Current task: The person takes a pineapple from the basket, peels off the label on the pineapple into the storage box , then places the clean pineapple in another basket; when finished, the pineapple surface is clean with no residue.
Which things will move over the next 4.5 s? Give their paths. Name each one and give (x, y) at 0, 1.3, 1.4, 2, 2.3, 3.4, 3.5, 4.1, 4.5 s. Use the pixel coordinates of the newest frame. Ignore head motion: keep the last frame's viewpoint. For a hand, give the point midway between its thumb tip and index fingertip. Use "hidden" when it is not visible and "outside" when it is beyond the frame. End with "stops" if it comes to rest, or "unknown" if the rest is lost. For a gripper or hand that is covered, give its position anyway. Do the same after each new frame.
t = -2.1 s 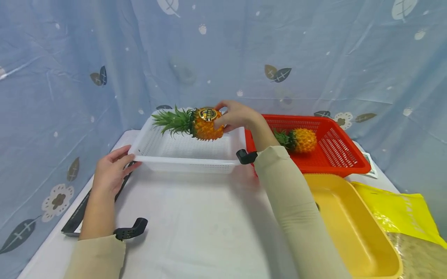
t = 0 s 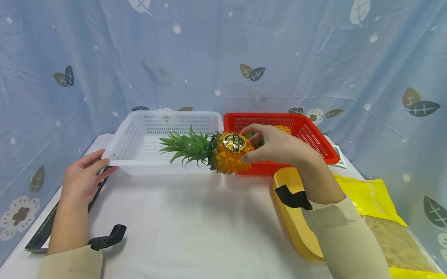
pineapple: (218, 152) (221, 199) (221, 202) (220, 210) stops
round black and gold label: (234, 143) (236, 191) (235, 194) (232, 203) stops
left hand: (108, 153) (109, 152) (109, 152) (109, 153) (109, 153) (166, 158) (188, 176) (222, 204) (224, 209)
right hand: (243, 150) (245, 196) (244, 199) (239, 206) (239, 203) (238, 204) (238, 204) (237, 204) (239, 197)

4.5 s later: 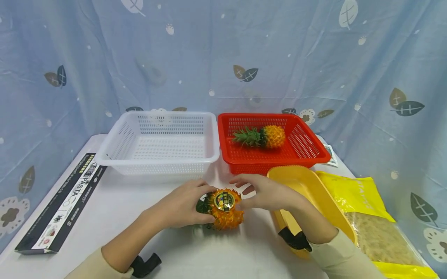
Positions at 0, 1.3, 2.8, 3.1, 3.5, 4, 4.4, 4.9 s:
round black and gold label: (224, 201) (224, 204) (223, 205) (226, 200) (245, 193) (276, 184) (293, 184) (301, 188)
right hand: (232, 196) (228, 198) (227, 197) (230, 193) (249, 186) (280, 179) (297, 179) (305, 183)

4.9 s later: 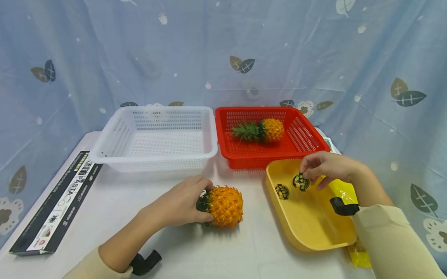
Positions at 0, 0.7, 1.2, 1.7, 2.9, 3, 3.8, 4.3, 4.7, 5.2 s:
pineapple: (214, 207) (214, 207) (214, 206) (214, 207) (216, 205) (216, 205) (215, 205) (215, 204) (216, 203) (229, 191)
round black and gold label: (301, 181) (301, 191) (300, 191) (299, 192) hidden hidden (299, 193) stops
left hand: (213, 206) (213, 206) (213, 206) (213, 206) (214, 206) (214, 206) (214, 206) (214, 206) (214, 200) (192, 170)
right hand: (305, 177) (305, 188) (300, 187) (300, 187) (240, 186) (237, 187) (227, 199) (227, 202) (230, 198) (247, 186)

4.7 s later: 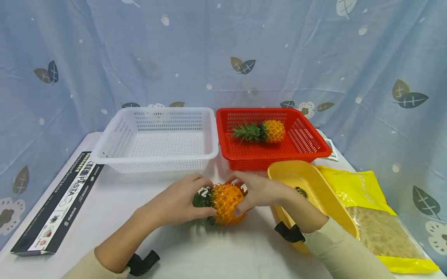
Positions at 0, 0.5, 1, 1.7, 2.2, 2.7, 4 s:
pineapple: (217, 204) (230, 192) (254, 166) (272, 130) (274, 133) (270, 138) (271, 146)
left hand: (215, 201) (193, 171) (170, 164) stops
right hand: (230, 200) (248, 187) (273, 160) (289, 123) (288, 126) (285, 134) (285, 144)

